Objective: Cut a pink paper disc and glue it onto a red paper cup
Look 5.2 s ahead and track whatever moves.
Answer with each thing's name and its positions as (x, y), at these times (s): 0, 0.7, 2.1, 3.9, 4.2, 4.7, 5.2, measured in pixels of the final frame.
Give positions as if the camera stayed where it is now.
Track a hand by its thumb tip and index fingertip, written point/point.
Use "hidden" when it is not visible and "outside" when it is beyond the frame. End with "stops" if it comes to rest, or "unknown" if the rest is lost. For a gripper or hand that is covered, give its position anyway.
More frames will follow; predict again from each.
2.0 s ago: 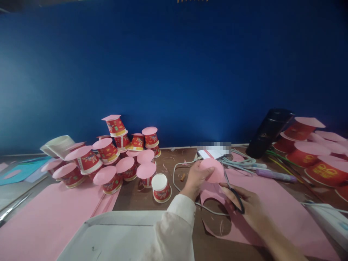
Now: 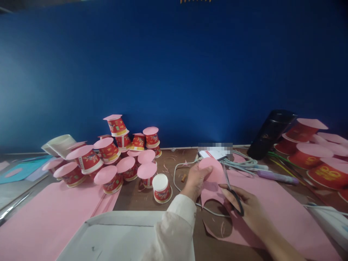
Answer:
left hand: (215, 166)/(211, 163) (217, 167)/(211, 164) (218, 168)/(211, 165) (217, 169)/(214, 167) (220, 173)/(216, 169) stops
right hand: (222, 189)/(218, 188) (222, 191)/(219, 188) (224, 192)/(220, 187) (225, 186)/(220, 186) (224, 187)/(221, 187) (224, 188)/(220, 189) (223, 189)/(224, 194)

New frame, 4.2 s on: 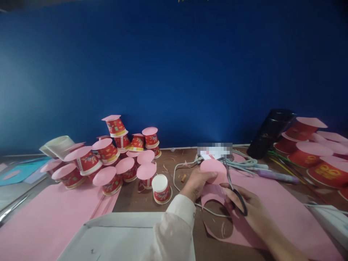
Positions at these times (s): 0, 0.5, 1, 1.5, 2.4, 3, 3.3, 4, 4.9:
right hand: (224, 187)/(221, 187) (224, 188)/(220, 189) (223, 189)/(224, 194) (224, 188)/(222, 190) stops

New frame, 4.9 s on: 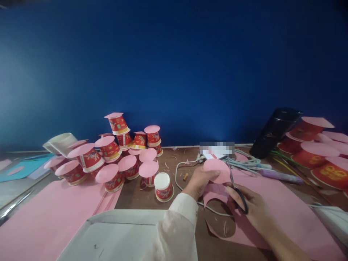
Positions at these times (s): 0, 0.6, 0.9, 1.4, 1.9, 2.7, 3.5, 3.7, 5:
pink paper disc: (216, 171) (216, 171) (215, 170) (214, 166) (212, 166) (213, 165) (217, 168) stops
left hand: (222, 171)/(218, 167) (223, 171)/(218, 167) (221, 170)/(217, 166) (217, 166)/(213, 164) (217, 165)/(212, 161) (220, 168)/(214, 164) (222, 169)/(217, 167) stops

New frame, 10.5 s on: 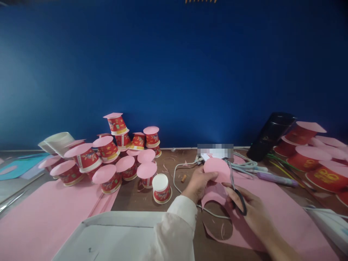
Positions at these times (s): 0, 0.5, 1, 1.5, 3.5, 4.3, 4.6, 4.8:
right hand: (226, 189)/(222, 185) (225, 189)/(222, 186) (225, 188)/(223, 189) (225, 188)/(226, 195) unknown

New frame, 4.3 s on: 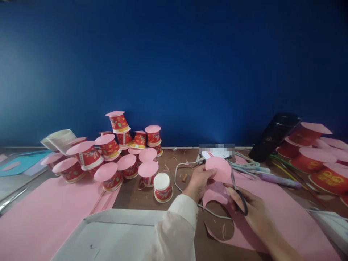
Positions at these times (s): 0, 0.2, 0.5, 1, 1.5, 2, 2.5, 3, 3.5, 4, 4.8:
pink paper disc: (219, 169) (218, 169) (217, 170) (217, 170) (218, 171) (218, 171) (215, 167) (211, 167) (213, 167) (215, 169) (217, 170)
right hand: (227, 188)/(223, 186) (227, 189)/(222, 187) (225, 193)/(222, 187) (227, 192)/(224, 186) (227, 190)/(223, 187) (226, 191)/(223, 188) (225, 193)/(222, 189) (225, 193)/(222, 189) (227, 187)/(226, 196) (226, 189)/(225, 194) (225, 191)/(225, 193)

